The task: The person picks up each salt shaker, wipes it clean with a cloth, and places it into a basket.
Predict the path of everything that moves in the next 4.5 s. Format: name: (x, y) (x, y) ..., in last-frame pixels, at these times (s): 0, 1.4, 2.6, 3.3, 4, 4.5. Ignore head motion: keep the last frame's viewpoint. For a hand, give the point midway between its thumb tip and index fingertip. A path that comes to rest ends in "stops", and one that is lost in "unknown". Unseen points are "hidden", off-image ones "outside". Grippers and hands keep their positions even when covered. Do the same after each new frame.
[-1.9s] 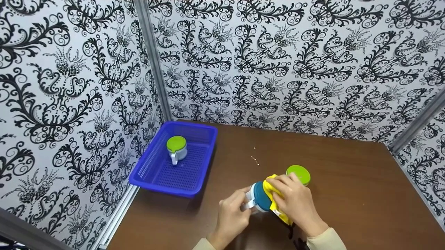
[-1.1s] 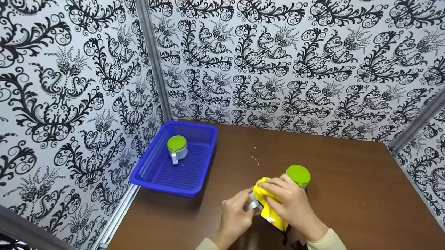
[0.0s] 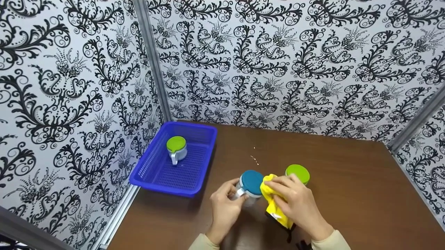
salt shaker with teal lid: (250, 186) (209, 148) (200, 143) (199, 147) (200, 147) (204, 146)
yellow cloth: (274, 200) (284, 212) (289, 219) (285, 219) (288, 216) (289, 210)
left hand: (246, 194) (202, 153) (196, 148) (197, 156) (193, 153) (202, 147)
right hand: (270, 190) (280, 201) (284, 206) (281, 207) (285, 204) (293, 203)

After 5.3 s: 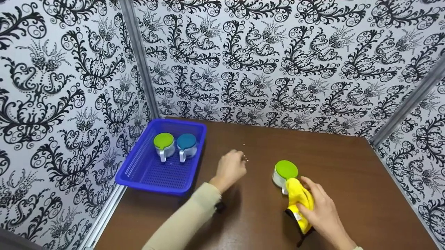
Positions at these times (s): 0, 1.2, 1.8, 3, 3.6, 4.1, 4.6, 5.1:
salt shaker with green lid: (284, 174) (284, 174) (279, 176) (270, 168) (264, 166) (262, 169) (261, 170) (259, 171)
yellow cloth: (299, 203) (308, 201) (304, 203) (280, 190) (275, 199) (277, 191) (277, 186) (274, 190)
left hand: (244, 164) (288, 186) (277, 185) (266, 179) (260, 177) (257, 180) stops
right hand: (300, 194) (313, 194) (308, 196) (281, 189) (277, 196) (282, 188) (280, 183) (276, 187)

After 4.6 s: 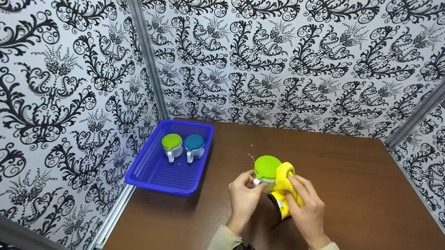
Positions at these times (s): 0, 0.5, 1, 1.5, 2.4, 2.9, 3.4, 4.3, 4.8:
salt shaker with green lid: (267, 173) (265, 173) (263, 174) (264, 176) (265, 185) (265, 186) (266, 186) (263, 188) (263, 191)
yellow cloth: (284, 189) (281, 193) (279, 202) (280, 201) (283, 195) (282, 206) (281, 208) (284, 198) (284, 195)
left hand: (264, 185) (261, 184) (258, 186) (259, 188) (258, 196) (259, 196) (259, 194) (256, 198) (255, 201)
right hand: (287, 186) (283, 190) (283, 198) (282, 197) (287, 192) (284, 199) (284, 200) (286, 193) (286, 190)

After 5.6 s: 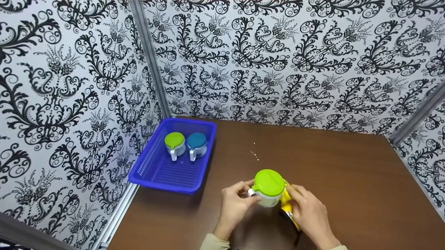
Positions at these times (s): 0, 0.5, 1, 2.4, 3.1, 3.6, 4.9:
salt shaker with green lid: (268, 188) (267, 191) (268, 196) (271, 198) (272, 203) (275, 207) (275, 206)
yellow cloth: (287, 203) (287, 203) (290, 193) (289, 210) (292, 190) (290, 189) (291, 202)
left hand: (259, 198) (257, 201) (258, 205) (259, 204) (259, 207) stops
right hand: (290, 197) (290, 197) (294, 189) (288, 198) (295, 187) (293, 192) (286, 201)

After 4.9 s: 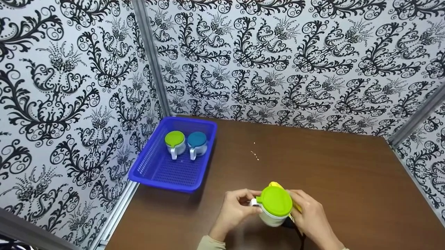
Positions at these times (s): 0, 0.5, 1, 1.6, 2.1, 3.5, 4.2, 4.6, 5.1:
salt shaker with green lid: (275, 206) (276, 207) (280, 219) (272, 201) (265, 190) (262, 188) (262, 187) (265, 189) (270, 191)
yellow cloth: (291, 202) (292, 191) (280, 194) (292, 206) (287, 206) (284, 203) (280, 208) (290, 201) (295, 199)
left hand: (261, 209) (261, 209) (265, 218) (257, 205) (254, 198) (257, 201) (258, 201) (258, 203) (261, 205)
right hand: (286, 201) (297, 192) (289, 198) (290, 199) (288, 200) (284, 199) (278, 205) (291, 195) (296, 193)

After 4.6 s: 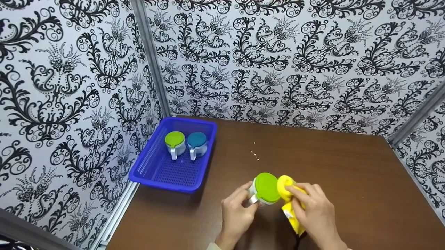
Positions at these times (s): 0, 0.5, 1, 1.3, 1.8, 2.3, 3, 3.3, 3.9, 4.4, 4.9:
salt shaker with green lid: (265, 189) (270, 191) (270, 192) (267, 193) (266, 194) (267, 193) (270, 189) (267, 182) (262, 175) (261, 176) (266, 175)
yellow cloth: (289, 201) (295, 199) (294, 193) (280, 204) (278, 206) (283, 200) (290, 189) (284, 185) (272, 183) (272, 182) (280, 177)
left hand: (258, 203) (261, 204) (261, 207) (261, 208) (264, 208) (262, 207) (261, 201) (259, 194) (259, 185) stops
right hand: (291, 195) (296, 193) (291, 197) (279, 201) (277, 202) (285, 195) (290, 183) (286, 180) (270, 179) (271, 178) (280, 172)

